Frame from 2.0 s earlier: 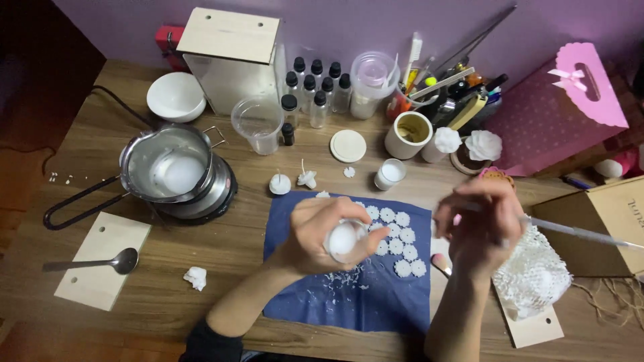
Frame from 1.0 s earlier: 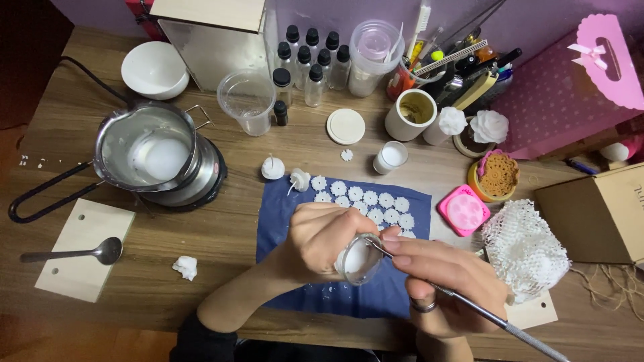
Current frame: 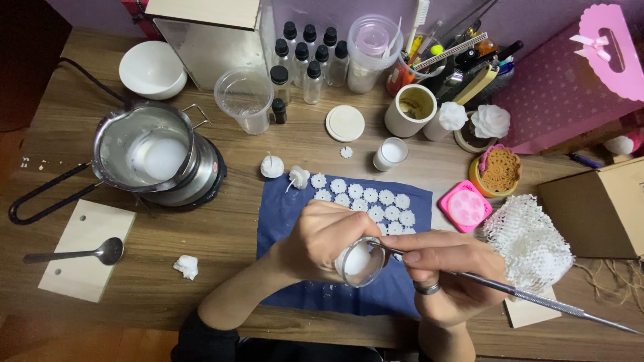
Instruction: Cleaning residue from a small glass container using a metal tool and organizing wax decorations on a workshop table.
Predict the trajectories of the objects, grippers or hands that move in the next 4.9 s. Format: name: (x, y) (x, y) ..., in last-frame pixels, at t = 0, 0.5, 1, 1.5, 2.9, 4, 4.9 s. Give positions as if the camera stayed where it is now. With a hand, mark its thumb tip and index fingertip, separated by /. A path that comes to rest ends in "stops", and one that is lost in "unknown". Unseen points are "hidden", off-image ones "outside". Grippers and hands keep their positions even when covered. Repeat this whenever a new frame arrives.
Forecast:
small glass with white wax: (360, 261) (358, 260) (361, 270) (359, 280) (362, 252) (350, 278) (358, 263)
long metal scraping tool: (503, 288) (509, 288) (509, 299) (509, 308) (470, 311) (458, 323) (463, 318)
left hand: (388, 244)/(372, 239) (385, 247)/(369, 240) (386, 256)/(373, 250) (392, 261)/(364, 262) (385, 256)/(377, 226) (398, 251)/(372, 253) (387, 262)/(385, 235)
right hand: (418, 265)/(413, 258) (418, 262)/(408, 258) (419, 279)/(412, 271) (419, 293)/(404, 283) (410, 276)/(407, 268) (401, 301)/(397, 296) (408, 292)/(405, 278)

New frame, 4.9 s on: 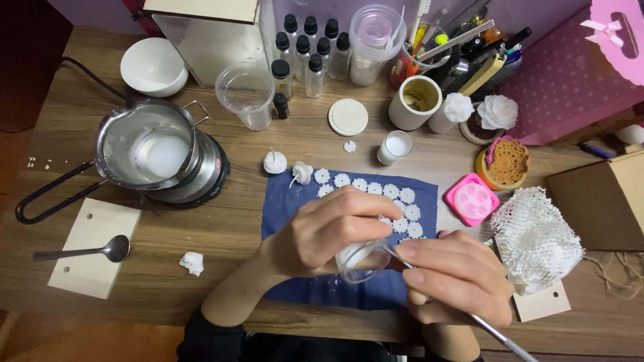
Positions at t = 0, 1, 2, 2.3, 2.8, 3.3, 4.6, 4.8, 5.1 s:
small glass with white wax: (361, 259) (351, 268) (348, 258) (348, 254) (356, 258) (353, 269) (343, 275) (342, 278) (339, 280)
long metal scraping tool: (469, 314) (462, 314) (459, 310) (467, 306) (469, 308) (467, 314) (438, 323) (435, 327) (434, 330)
left hand: (390, 257)/(388, 230) (385, 254)/(366, 251) (388, 229)/(370, 235) (383, 230)/(377, 229) (400, 236)/(383, 233) (393, 246)/(373, 246) (392, 239)/(370, 249) (391, 248)/(375, 254) (387, 252)/(373, 258)
right hand: (412, 288)/(409, 274) (402, 293)/(395, 281) (402, 286)/(388, 272) (400, 280)/(385, 268) (408, 281)/(399, 268) (403, 297)/(391, 280) (400, 308)/(384, 293) (401, 319)/(384, 295) (401, 324)/(380, 298)

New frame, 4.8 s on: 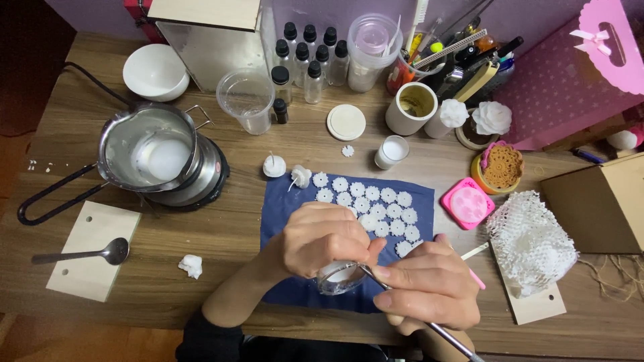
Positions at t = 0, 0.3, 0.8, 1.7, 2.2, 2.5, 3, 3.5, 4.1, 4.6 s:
small glass with white wax: (340, 277) (338, 278) (360, 252) (344, 257) (351, 249) (346, 262) (349, 262) (342, 259) (350, 258) (345, 264)
long metal scraping tool: (431, 324) (430, 326) (455, 310) (442, 309) (432, 315) (452, 307) (470, 321) (430, 324) (461, 305) (456, 310)
left hand: (387, 247)/(372, 253) (383, 251)/(370, 257) (389, 246)/(384, 222) (372, 254)/(367, 240) (391, 245)/(384, 231) (393, 237)/(368, 240) (391, 244)/(375, 243) (387, 224)/(365, 232) (380, 232)/(379, 228) (377, 240)/(381, 237)
right hand: (397, 317)/(381, 293) (398, 321)/(377, 297) (407, 275)/(404, 270) (393, 293)/(383, 276) (390, 286)/(386, 272) (400, 295)/(384, 276) (428, 316)/(405, 292) (408, 320)/(399, 304) (400, 280)/(383, 267) (417, 312)/(377, 274)

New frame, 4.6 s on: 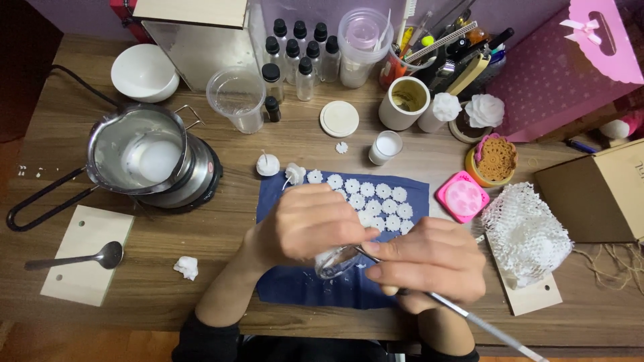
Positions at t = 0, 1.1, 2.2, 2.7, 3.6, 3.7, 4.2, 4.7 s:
small glass with white wax: (336, 261) (291, 198) (280, 230) (285, 232) (286, 227) (286, 225) (288, 224) (293, 200)
long metal scraping tool: (448, 304) (361, 289) (315, 253) (319, 248) (313, 248) (314, 245) (313, 248) (316, 218)
left hand: (368, 236)/(372, 233) (265, 156)/(308, 151) (254, 223)/(310, 235) (256, 219)/(307, 229) (252, 210)/(304, 226) (252, 206)/(302, 222) (236, 203)/(302, 219) (244, 182)/(304, 187)
right hand: (409, 307)/(369, 270) (334, 254)/(323, 248) (324, 267)/(333, 269) (321, 255)/(326, 253) (316, 252)/(322, 253) (318, 249)/(324, 250) (313, 257)/(329, 262) (319, 224)/(322, 228)

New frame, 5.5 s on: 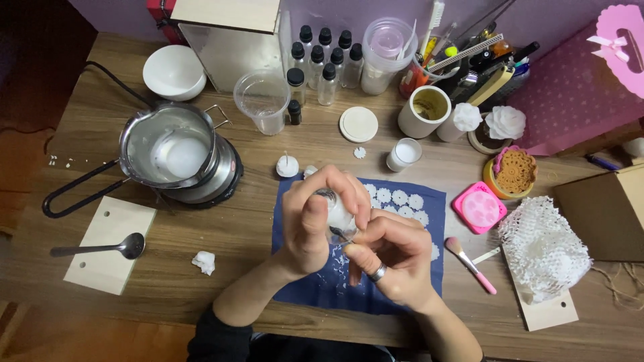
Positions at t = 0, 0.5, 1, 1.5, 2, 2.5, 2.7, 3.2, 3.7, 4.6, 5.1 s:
small glass with white wax: (337, 215) (356, 199) (350, 209) (356, 210) (348, 227) (352, 214) (353, 213) (351, 205) (355, 212) (358, 215) (362, 211)
long metal scraping tool: (347, 239) (366, 217) (361, 234) (362, 231) (358, 256) (359, 239) (362, 234) (366, 224) (364, 239) (370, 243) (379, 237)
left hand: (318, 200)/(349, 213) (337, 189)/(379, 175) (348, 219)/(366, 197) (340, 219)/(371, 190) (344, 243)/(373, 231) (324, 228)/(372, 211) (338, 226)/(377, 207) (328, 209)/(372, 190) (351, 230)/(385, 201) (360, 242)/(382, 210) (339, 215)/(385, 196)
right hand: (347, 249)/(356, 252) (368, 226)/(374, 229) (361, 239)/(365, 245) (373, 247)/(374, 249) (358, 267)/(333, 264) (371, 256)/(342, 269) (367, 253)/(341, 255) (365, 237)/(364, 261) (369, 258)/(339, 259) (371, 260)/(341, 259) (379, 244)/(364, 238)

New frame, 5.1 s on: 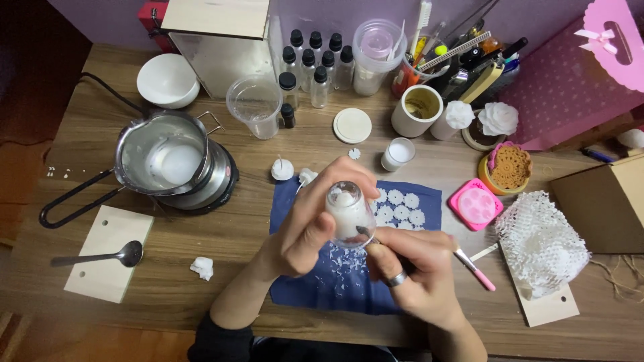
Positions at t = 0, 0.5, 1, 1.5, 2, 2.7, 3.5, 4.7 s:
small glass with white wax: (349, 213) (358, 216) (338, 226) (331, 230) (336, 227) (340, 223) (353, 202) (348, 187)
long metal scraping tool: (371, 238) (374, 240) (360, 252) (354, 252) (357, 257) (360, 245) (367, 225) (382, 182)
left hand: (324, 218)/(374, 197) (346, 240)/(376, 197) (313, 253)/(370, 233) (327, 254)/(364, 233) (308, 257)/(365, 226) (323, 263)/(370, 214) (346, 220)/(368, 182) (333, 181)/(357, 159)
right hand: (371, 245)/(356, 239) (374, 249)/(368, 260) (367, 259)/(338, 276) (353, 262)/(360, 283) (357, 262)/(340, 265) (364, 257)/(354, 236) (374, 237)/(366, 217) (370, 189)/(340, 183)

